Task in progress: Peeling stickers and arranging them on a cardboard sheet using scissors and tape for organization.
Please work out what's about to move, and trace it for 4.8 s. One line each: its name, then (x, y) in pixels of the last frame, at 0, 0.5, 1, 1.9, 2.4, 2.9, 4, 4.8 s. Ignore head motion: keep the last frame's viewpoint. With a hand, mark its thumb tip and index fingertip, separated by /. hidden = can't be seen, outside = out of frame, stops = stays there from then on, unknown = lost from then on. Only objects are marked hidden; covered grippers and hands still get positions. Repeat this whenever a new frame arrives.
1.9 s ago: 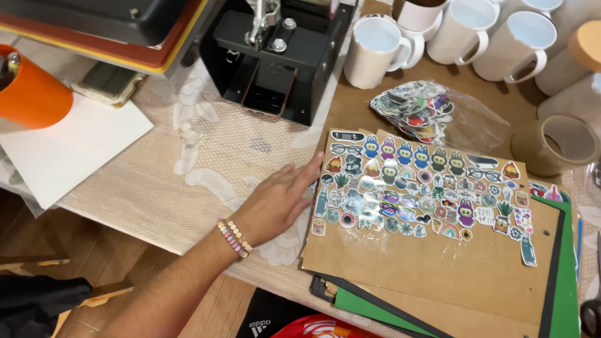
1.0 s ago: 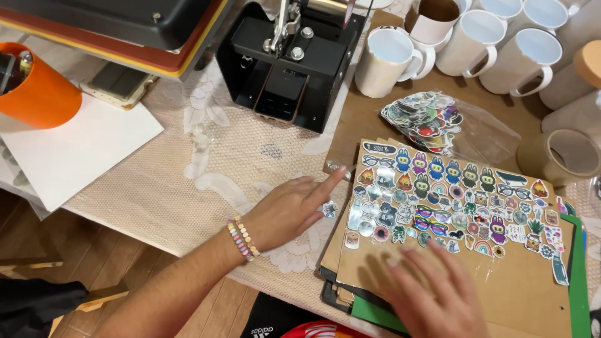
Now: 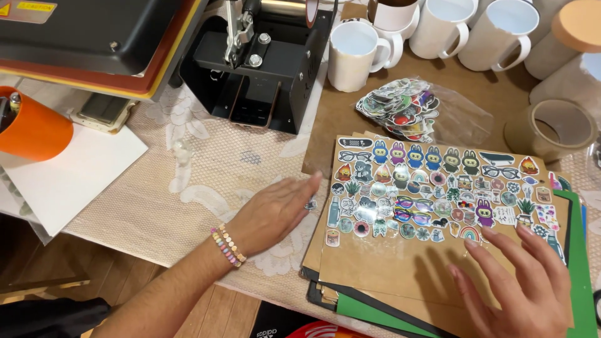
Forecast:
black-handled scissors: outside outside outside outside (599, 281) outside (472, 313) (480, 274)
left hand: (310, 214)/(320, 175) (305, 216)/(321, 168) (296, 205)/(334, 185) (426, 287)/(461, 280) (404, 268)/(404, 257) (401, 252)/(405, 240) (441, 258)/(440, 252) (449, 250)/(471, 240)
right hand: (459, 259)/(471, 243) (469, 255)/(479, 243) (471, 256)/(483, 242) (434, 335)/(440, 298) (595, 307)/outside (592, 324)/outside (415, 325)/(434, 303) (447, 272)/(458, 269)

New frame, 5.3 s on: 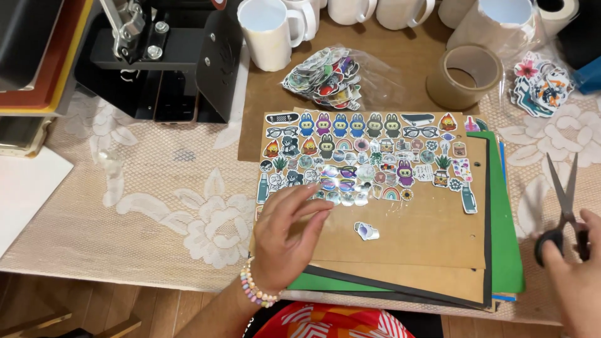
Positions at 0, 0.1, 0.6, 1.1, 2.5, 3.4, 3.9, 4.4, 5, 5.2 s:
black-handled scissors: (566, 216) (560, 219) (533, 208) stops
small purple planet sticker: (362, 230) (362, 230) (359, 230) (357, 229) (357, 229) (352, 222) (348, 227) (348, 247) (424, 193) (419, 190)
left hand: (324, 214)/(314, 189) (319, 214)/(309, 190) (307, 215)/(293, 195) (307, 218)/(296, 198) (339, 268)/(339, 259) (345, 261)/(342, 254) (331, 245)/(305, 205) (326, 278)/(302, 212) (312, 254)/(299, 216) (312, 254)/(299, 217)
right hand: (540, 239)/(566, 217) (548, 241)/(571, 216) (360, 243)/(364, 225) (360, 241)/(362, 231) (367, 236)/(360, 233) (361, 233)/(351, 234) (358, 233)/(353, 214) (349, 255)/(352, 258) (431, 197)/(433, 207) (424, 191)/(433, 206)

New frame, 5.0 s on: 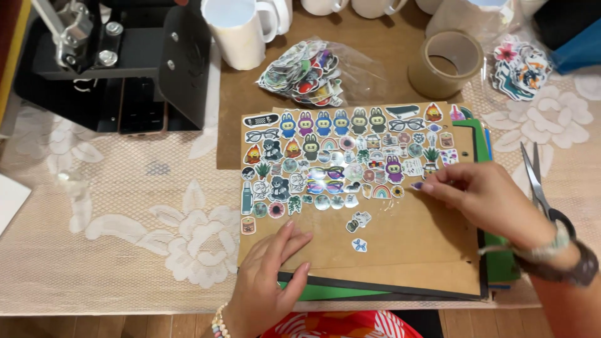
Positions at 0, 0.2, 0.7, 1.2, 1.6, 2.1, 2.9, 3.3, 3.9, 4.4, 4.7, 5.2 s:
black-handled scissors: (539, 192) (539, 192) (539, 192) (539, 192) (535, 196) (566, 226) (386, 278) (399, 264) (459, 243) (547, 200) stops
blue balloon dog sticker: (360, 245) (360, 245) (360, 245) (360, 245) (360, 245) (360, 245) (360, 245) (360, 245) (360, 245) (360, 245) (361, 244) (370, 232)
left hand: (306, 261)/(289, 223) (306, 260)/(289, 224) (305, 260)/(289, 224) (290, 255)/(288, 243) (287, 250)/(289, 236) (293, 248)/(298, 242) (353, 245)/(362, 238) (342, 254)/(337, 207) (347, 235)/(340, 217) (331, 251)/(331, 226) (317, 253)/(308, 219) (347, 284)/(322, 247)
right hand: (424, 189)/(427, 198) (416, 183)/(426, 198) (412, 181)/(425, 194) (516, 168)/(528, 162) (538, 221)/(544, 195) (548, 223)/(557, 215) (368, 304)/(379, 270) (374, 274)/(390, 253) (463, 246)/(461, 213) (466, 241)/(465, 226) (362, 255)/(364, 239) (379, 240)/(376, 240)

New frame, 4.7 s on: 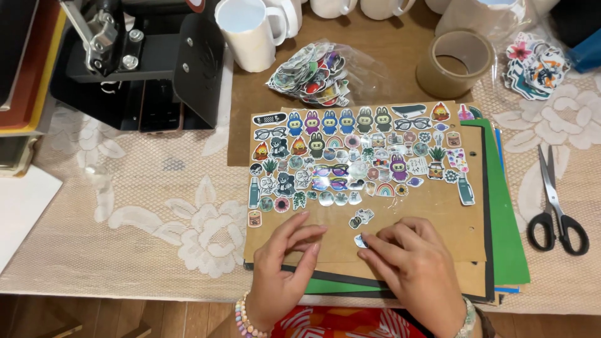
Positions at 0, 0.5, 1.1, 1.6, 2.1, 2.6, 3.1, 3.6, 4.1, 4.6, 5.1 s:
black-handled scissors: (553, 207) (553, 207) (553, 207) (553, 207) (553, 207) (553, 207) (553, 207) (546, 204) (433, 280) (391, 270) (385, 262)
blue balloon dog sticker: (361, 241) (368, 230) (361, 230) (368, 227) (432, 189) (426, 184) (430, 187) stops
left hand: (315, 248)/(307, 215) (342, 278)/(314, 240) (347, 268)/(341, 264) (351, 305)/(300, 227) (340, 263)/(296, 203) (341, 260)/(298, 203) (339, 259)/(321, 210) (325, 245)/(330, 229) (354, 264)/(363, 260) (353, 274)/(362, 273) (348, 265)/(345, 253)
right hand: (360, 252)/(362, 236) (375, 237)/(373, 237) (367, 237)/(362, 237) (385, 228)/(376, 232) (458, 205)/(440, 190) (453, 200)/(430, 186) (511, 178)/(502, 161) (544, 229)/(557, 202) (403, 305)/(415, 283) (367, 278)/(375, 266) (363, 266)/(372, 257)

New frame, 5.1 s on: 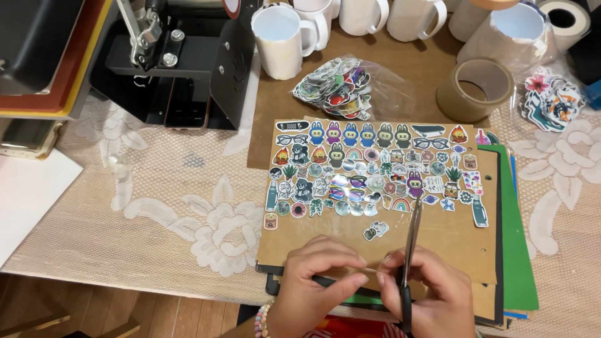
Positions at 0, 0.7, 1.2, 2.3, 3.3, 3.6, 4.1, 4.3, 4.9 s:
black-handled scissors: (407, 272) (394, 285) (392, 282) (396, 265) (571, 228) (562, 228) stops
small dark green jar sticker: (370, 234) (370, 234) (370, 234) (370, 234) (370, 234) (370, 234) (369, 234) (384, 227) (389, 235)
left hand: (365, 272)/(363, 261) (369, 250)/(372, 243) (374, 253)/(376, 247) (391, 286)/(385, 254) (344, 263)/(334, 224) (338, 259)/(331, 221) (337, 259)/(329, 221) (356, 273)/(335, 233) (382, 285)/(380, 272)
right hand: (377, 276)/(387, 268) (363, 324)/(381, 299) (363, 319)/(379, 292) (413, 285)/(400, 254) (563, 249)/(584, 231) (375, 253)/(380, 243) (371, 240)/(374, 238) (392, 232)/(390, 233) (398, 242)/(390, 243)

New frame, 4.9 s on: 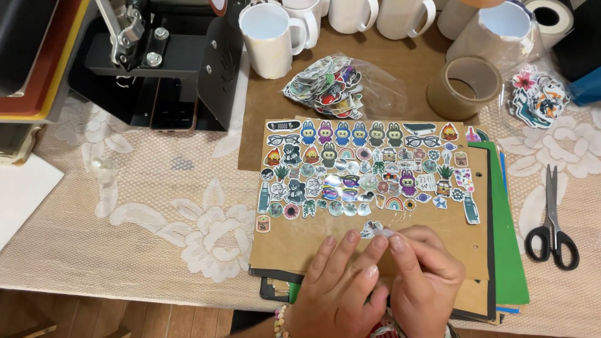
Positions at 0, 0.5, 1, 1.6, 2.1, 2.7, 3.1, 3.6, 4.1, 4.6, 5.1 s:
small dark green jar sticker: (386, 233) (385, 233) (405, 257) (457, 203) (453, 200) (454, 207) stops
white sticker with black lettering: (367, 233) (367, 233) (367, 233) (367, 233) (367, 233) (367, 233) (365, 235) (352, 258) (362, 273) (368, 272) (367, 278)
left hand: (381, 284)/(378, 271) (383, 282)/(377, 269) (379, 331)/(362, 247) (350, 269)/(320, 212) (351, 266)/(318, 212) (354, 259)/(356, 259) (341, 253)/(351, 249) (349, 261)/(346, 249) (352, 280)/(357, 267) (358, 281)/(363, 269) (347, 277)/(355, 275)
right hand: (394, 240)/(387, 241) (394, 240)/(385, 240) (400, 264)/(396, 259) (474, 220)/(458, 207) (458, 218)/(452, 208) (541, 236)/(547, 231) (370, 244)/(373, 226) (379, 267)/(363, 256) (378, 333)/(365, 280) (384, 311)/(368, 281) (380, 301)/(372, 288)

